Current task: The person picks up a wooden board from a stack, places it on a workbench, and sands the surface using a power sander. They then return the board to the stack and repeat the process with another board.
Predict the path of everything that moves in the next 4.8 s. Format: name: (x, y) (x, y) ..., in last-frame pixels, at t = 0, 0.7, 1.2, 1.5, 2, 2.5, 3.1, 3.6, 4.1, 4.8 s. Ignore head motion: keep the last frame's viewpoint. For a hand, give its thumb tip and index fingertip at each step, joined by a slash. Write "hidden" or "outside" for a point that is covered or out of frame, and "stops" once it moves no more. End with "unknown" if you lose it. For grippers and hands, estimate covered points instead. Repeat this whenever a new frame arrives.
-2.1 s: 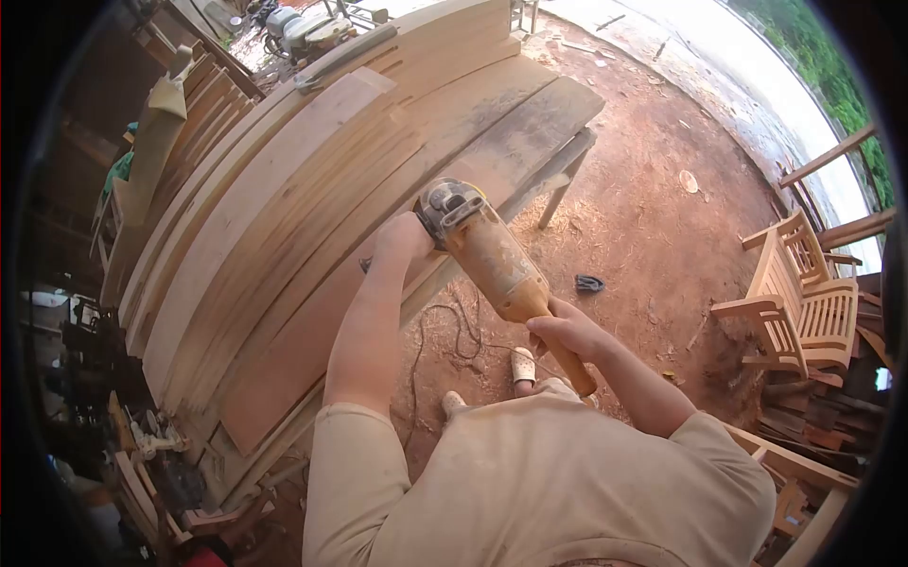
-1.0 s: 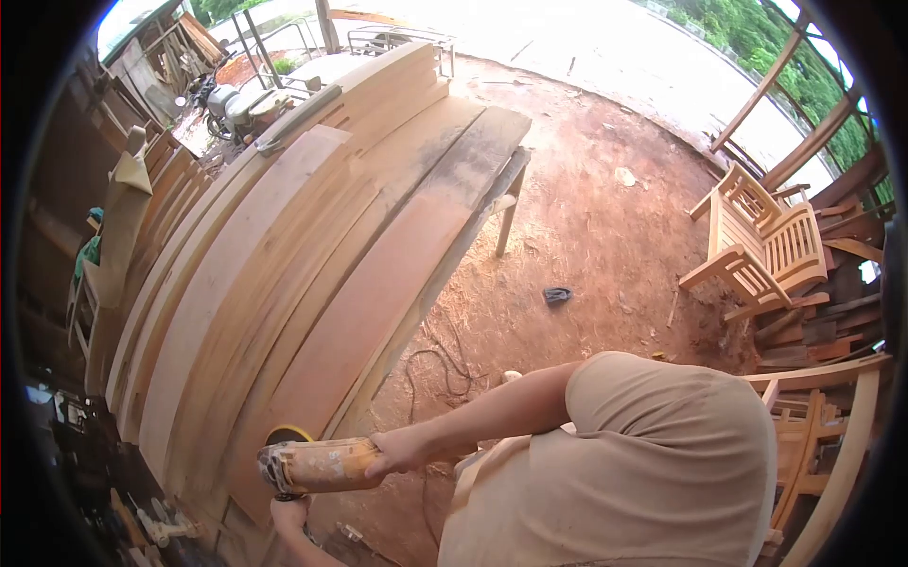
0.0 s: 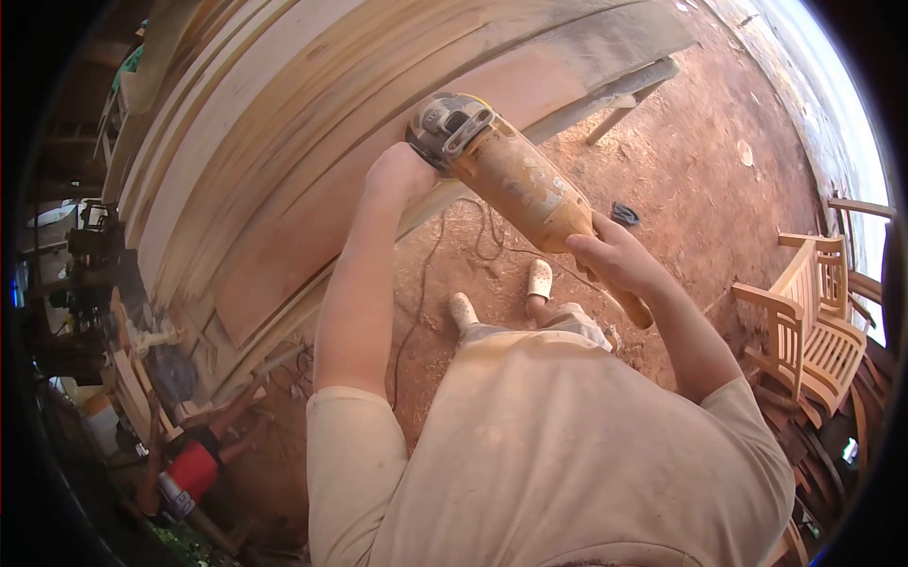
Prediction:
large yellow power sander: (516, 184) (630, 150) (548, 209) (431, 271) (322, 309) (361, 284) (522, 202) (600, 184) (524, 206) (350, 288)
left hand: (428, 168)/(420, 164) (554, 98)/(541, 92) (467, 176)/(460, 172) (356, 261)/(350, 260) (285, 325)/(276, 314) (307, 289)/(297, 292) (446, 163)/(433, 163) (537, 120)/(525, 113) (449, 155)/(439, 149) (305, 288)/(298, 282)
right hand: (569, 236)/(563, 224) (668, 204)/(655, 209) (595, 272)/(587, 260) (481, 321)/(488, 292) (361, 355)/(378, 340) (439, 335)/(449, 329) (574, 298)/(568, 297) (622, 282)/(610, 289) (566, 300)/(560, 299) (415, 354)/(431, 350)

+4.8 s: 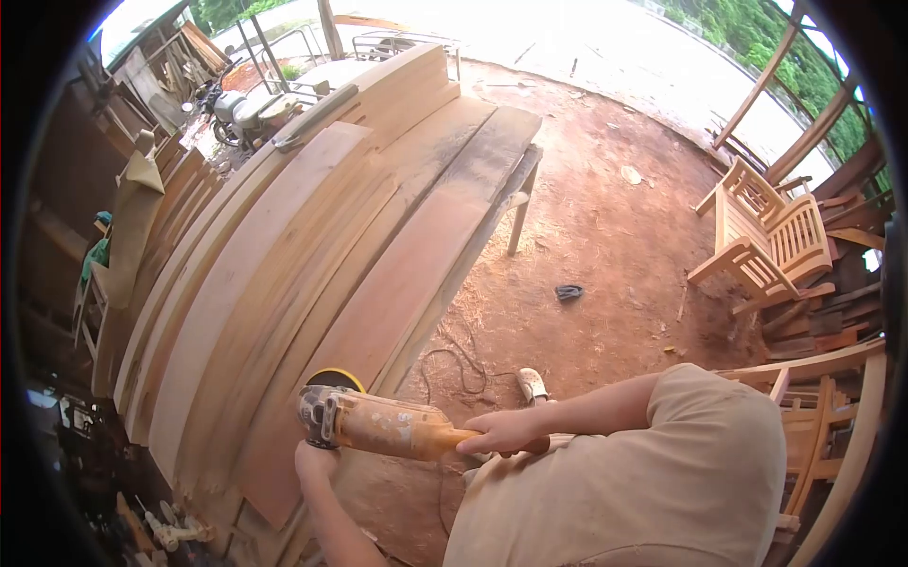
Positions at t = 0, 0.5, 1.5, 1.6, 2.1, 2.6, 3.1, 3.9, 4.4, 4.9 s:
large yellow power sander: (379, 425) (336, 470) (503, 266) (519, 255) (489, 296) (369, 454) (329, 517) (374, 465) (444, 370) (496, 278)
left hand: (335, 445)/(326, 444) (312, 489)/(301, 486) (443, 256)/(431, 254) (459, 240)/(448, 237) (424, 283)/(420, 277) (324, 469)/(321, 463) (297, 535)/(295, 534) (327, 489)/(323, 488) (378, 375)/(370, 377) (430, 266)/(421, 265)
right hand: (460, 444)/(471, 444) (402, 476)/(413, 471) (560, 312)/(558, 325) (571, 301)/(566, 314) (548, 346)/(541, 359) (447, 474)/(455, 475) (386, 525)/(398, 518) (453, 475)/(456, 470) (525, 401)/(521, 405) (552, 320)/(550, 332)

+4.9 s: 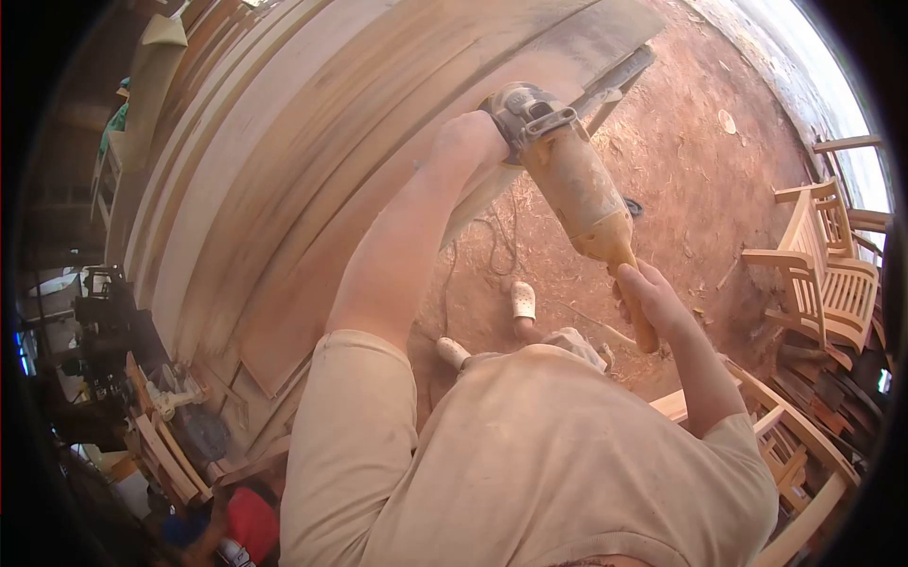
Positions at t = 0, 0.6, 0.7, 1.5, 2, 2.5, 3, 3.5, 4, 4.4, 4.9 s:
large yellow power sander: (573, 186) (603, 154) (585, 163) (323, 366) (277, 384) (303, 355) (382, 284) (483, 186) (583, 115) (535, 144) (333, 303)
left hand: (495, 144)/(485, 139) (517, 109)/(499, 92) (486, 136)/(459, 126) (269, 383)/(280, 400) (239, 405)/(255, 421) (249, 370)/(261, 387) (293, 274)/(293, 295) (379, 153)/(361, 173) (493, 56)/(462, 70) (443, 124)/(429, 116) (283, 313)/(281, 309)
right hand: (622, 265)/(613, 273) (641, 222)/(629, 233) (632, 237)/(621, 247) (393, 391)/(403, 389) (318, 403)/(335, 401) (365, 384)/(376, 382) (461, 343)/(461, 345) (548, 265)/(539, 271) (628, 190)/(613, 199) (596, 215)/(579, 225) (408, 344)/(413, 346)

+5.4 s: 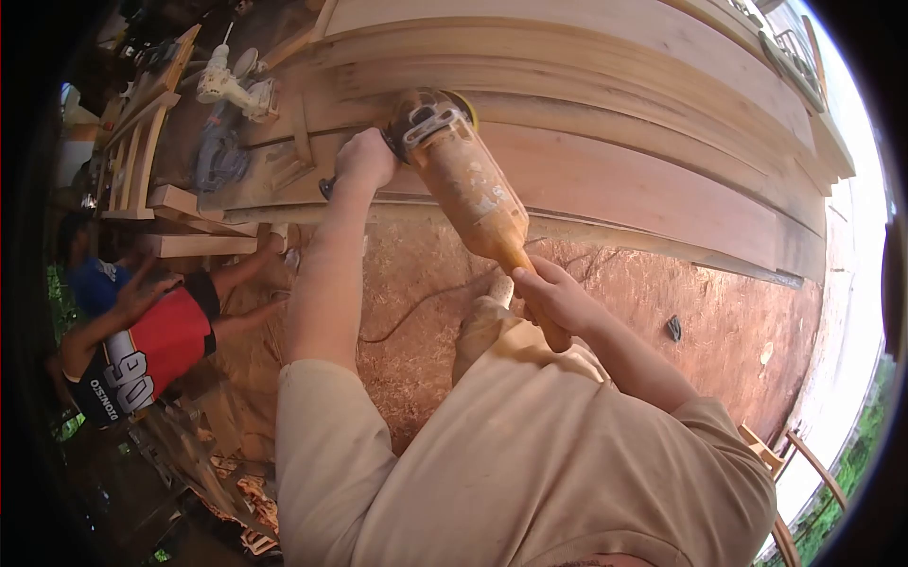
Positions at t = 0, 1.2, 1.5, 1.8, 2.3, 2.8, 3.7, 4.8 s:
large yellow power sander: (468, 184) (682, 242) (735, 260) (766, 274) (752, 271) (621, 220) (458, 201) (715, 253)
left hand: (392, 145)/(382, 144) (643, 172)/(634, 159) (714, 188)/(708, 175) (759, 205)/(755, 194) (740, 202)/(736, 190) (557, 160)/(550, 148) (390, 176)/(382, 164) (680, 176)/(674, 168)
right hand: (518, 264)/(513, 275) (696, 339)/(681, 319) (731, 345)/(717, 329) (752, 341)/(739, 333) (734, 342)/(721, 334) (641, 318)/(624, 312) (522, 282)/(511, 277) (719, 340)/(702, 329)

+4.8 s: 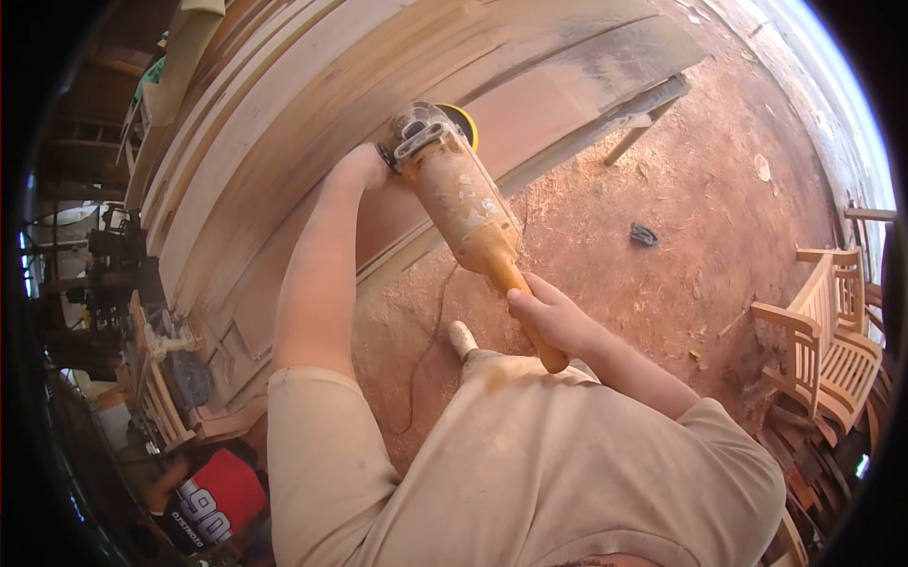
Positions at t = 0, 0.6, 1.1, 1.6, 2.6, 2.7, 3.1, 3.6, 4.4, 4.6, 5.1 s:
large yellow power sander: (461, 198) (582, 144) (448, 208) (288, 319) (292, 358) (303, 353) (361, 328) (454, 274) (584, 178) (563, 195) (391, 301)
left hand: (382, 174)/(382, 168) (505, 97)/(505, 91) (381, 179)/(384, 170) (254, 317)/(254, 308) (260, 362)/(263, 356) (268, 358)/(271, 352) (304, 327)/(306, 323) (377, 253)/(372, 249) (501, 116)/(507, 110) (494, 149)/(488, 141) (339, 282)/(335, 276)
right hand: (510, 289)/(503, 284) (609, 241)/(592, 240) (488, 307)/(482, 308) (331, 366)/(341, 367) (326, 402)/(338, 398) (341, 401)/(352, 396) (421, 392)/(423, 382) (516, 362)/(508, 352) (614, 281)/(598, 271) (588, 308)/(571, 301) (448, 387)/(447, 375)

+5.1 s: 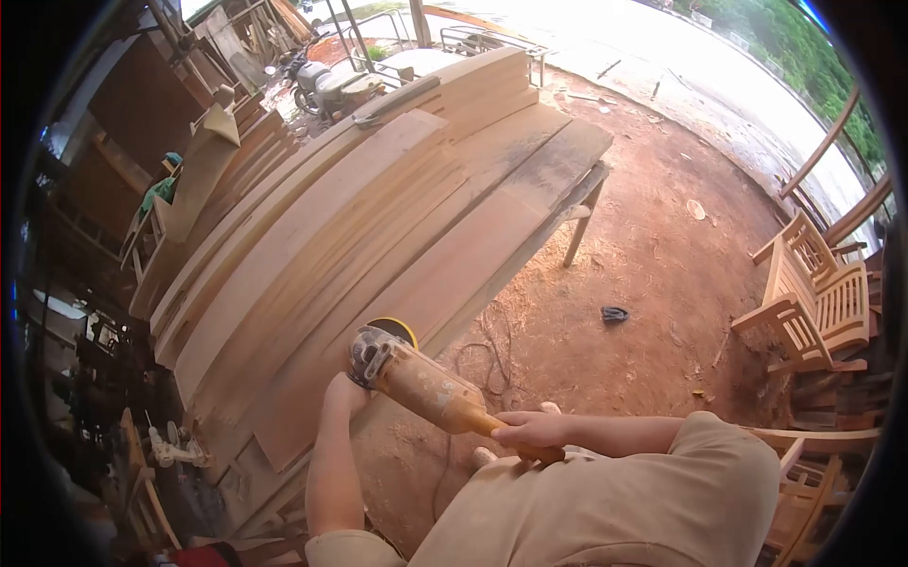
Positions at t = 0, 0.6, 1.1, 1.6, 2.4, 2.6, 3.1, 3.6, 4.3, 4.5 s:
large yellow power sander: (423, 386) (326, 469) (302, 458) (320, 415) (494, 261) (516, 243) (532, 231) (428, 326) (312, 443) (306, 456)
left hand: (367, 385)/(362, 382) (294, 483)/(290, 477) (273, 474)/(266, 468) (284, 435)/(274, 426) (425, 261)/(423, 254) (450, 236)/(448, 231) (475, 207)/(473, 202) (364, 315)/(361, 308) (270, 451)/(269, 447) (275, 468)/(275, 463)
right hand: (493, 431)/(487, 431) (373, 494)/(381, 494) (338, 486)/(349, 488) (362, 441)/(370, 446) (541, 310)/(534, 323) (559, 293)/(551, 305) (565, 292)/(554, 301) (477, 382)/(474, 390) (350, 476)/(361, 481) (350, 483)/(362, 487)

